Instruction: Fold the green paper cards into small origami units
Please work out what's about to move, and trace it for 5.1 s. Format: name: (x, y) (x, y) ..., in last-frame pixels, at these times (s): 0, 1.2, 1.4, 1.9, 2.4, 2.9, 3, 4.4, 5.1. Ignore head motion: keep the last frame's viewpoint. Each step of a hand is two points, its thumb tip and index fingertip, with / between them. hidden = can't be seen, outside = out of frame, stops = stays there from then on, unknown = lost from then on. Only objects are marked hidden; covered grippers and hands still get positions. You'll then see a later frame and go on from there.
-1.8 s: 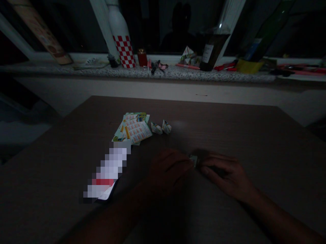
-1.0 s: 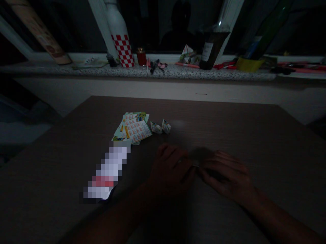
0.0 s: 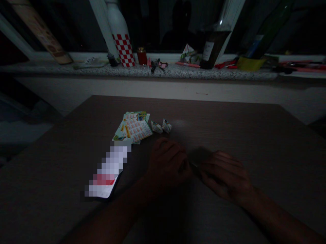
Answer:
green printed paper card: (194, 165) (195, 152) (196, 158) (197, 164) (199, 166) (193, 157) (194, 155) (196, 160) (197, 162)
left hand: (187, 159)/(186, 161) (189, 164)/(193, 156) (190, 166)/(195, 160) (192, 170)/(196, 171) (191, 171)/(198, 171) (183, 158)/(184, 158) (183, 156)/(183, 157) (192, 161)/(190, 150) (199, 178)/(192, 165)
right hand: (203, 172)/(199, 173) (202, 169)/(196, 162) (203, 167)/(199, 163) (201, 169)/(201, 169) (205, 164)/(207, 168) (215, 155)/(215, 157) (211, 157)/(211, 155) (206, 158)/(203, 152) (203, 159)/(198, 149)

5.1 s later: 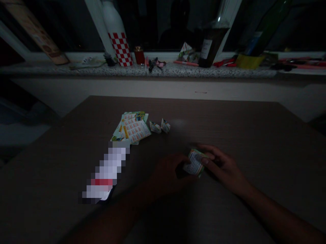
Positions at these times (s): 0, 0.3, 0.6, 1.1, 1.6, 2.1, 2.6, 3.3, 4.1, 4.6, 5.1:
green printed paper card: (196, 162) (194, 161) (194, 161) (196, 161) (196, 169) (194, 169) (195, 167) (194, 168) (193, 166) stops
left hand: (198, 179)/(191, 166) (191, 169)/(187, 164) (190, 169)/(189, 144) (193, 182)/(205, 163) (184, 177)/(187, 178) (183, 180)/(189, 177) (186, 173)/(187, 172) (185, 166)/(183, 167) (185, 167)/(182, 167) (185, 167)/(183, 167) (193, 174)/(184, 167)
right hand: (202, 159)/(197, 149) (198, 170)/(196, 146) (201, 166)/(199, 144) (199, 170)/(195, 146) (200, 168)/(195, 162) (199, 174)/(190, 163) (201, 177)/(189, 164) (198, 172)/(190, 164) (198, 175)/(189, 163) (198, 176)/(189, 167) (198, 175)/(188, 166)

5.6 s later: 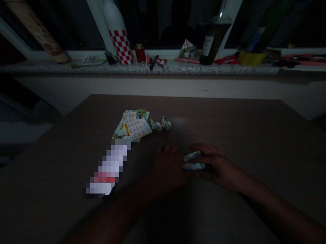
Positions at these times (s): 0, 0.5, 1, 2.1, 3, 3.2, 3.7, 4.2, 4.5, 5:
left hand: (194, 172)/(183, 162) (182, 166)/(175, 162) (178, 165)/(179, 159) (194, 171)/(194, 172) (183, 161)/(184, 163) (177, 156)/(177, 158) (192, 159)/(191, 161) (192, 159)/(189, 157) (189, 157)/(186, 154) (195, 160)/(189, 153)
right hand: (197, 172)/(188, 163) (198, 173)/(189, 163) (200, 176)/(188, 163) (202, 173)/(199, 175) (209, 172)/(206, 175) (214, 168)/(211, 169) (207, 162)/(207, 160) (201, 161)/(201, 163) (203, 158)/(204, 158) (199, 162)/(200, 162)

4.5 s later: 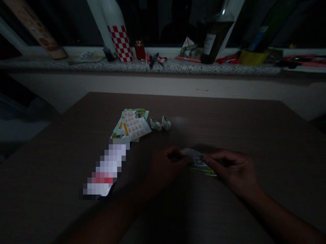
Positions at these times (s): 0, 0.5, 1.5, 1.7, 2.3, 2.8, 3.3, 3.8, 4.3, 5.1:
green printed paper card: (198, 162) (194, 164) (190, 163) (192, 164) (196, 162) (200, 166) (200, 169) (196, 164) (196, 164) (201, 166)
left hand: (189, 158)/(186, 155) (195, 161)/(189, 154) (188, 155)/(182, 144) (188, 156)/(188, 149) (189, 155)/(192, 156) (197, 164)/(201, 165) (196, 163)/(199, 166) (193, 159)/(196, 160) (192, 159)/(195, 160) (194, 168)/(195, 170)
right hand: (203, 159)/(204, 159) (200, 163)/(200, 163) (201, 170)/(194, 159) (197, 176)/(193, 160) (201, 165)/(201, 171) (199, 163)/(210, 177) (199, 164)/(215, 179) (200, 163)/(208, 174) (200, 163)/(209, 175) (201, 160)/(203, 160)

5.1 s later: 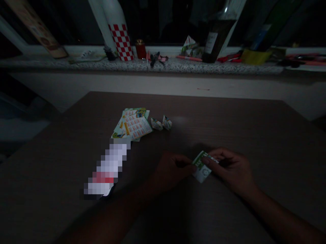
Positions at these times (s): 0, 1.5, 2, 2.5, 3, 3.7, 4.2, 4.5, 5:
green printed paper card: (203, 166) (199, 160) (198, 162) (197, 159) (194, 153) (191, 152) (194, 161) (189, 161) (188, 161)
left hand: (196, 168)/(197, 170) (193, 163)/(193, 164) (193, 164)/(192, 166) (190, 161)/(188, 164) (188, 155)/(187, 159) (190, 153)/(188, 148) (189, 165)/(193, 166) (183, 170)/(190, 169) (181, 174)/(189, 169)
right hand: (203, 160)/(205, 160) (204, 159)/(205, 175) (207, 153)/(207, 168) (205, 152)/(206, 164) (199, 157)/(200, 164) (194, 160)/(196, 167) (197, 157)/(195, 153) (195, 160)/(190, 152) (194, 167)/(189, 158)

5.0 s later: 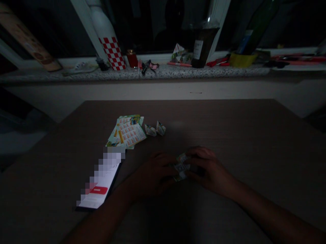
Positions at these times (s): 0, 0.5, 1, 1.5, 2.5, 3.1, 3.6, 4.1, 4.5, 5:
left hand: (175, 181)/(183, 176) (175, 167)/(174, 168) (176, 165)/(174, 167) (177, 165)/(174, 166) (188, 173)/(174, 166) (180, 169)/(168, 167) (166, 166)/(159, 164) (180, 170)/(181, 169) (182, 174)/(183, 174) (186, 177)/(185, 179)
right hand: (189, 173)/(184, 164) (189, 171)/(182, 164) (188, 172)/(183, 164) (190, 173)/(181, 164) (190, 172)/(180, 164) (190, 173)/(181, 165) (190, 173)/(180, 165) (190, 172)/(182, 168) (195, 176)/(188, 176) (192, 179)/(187, 180)

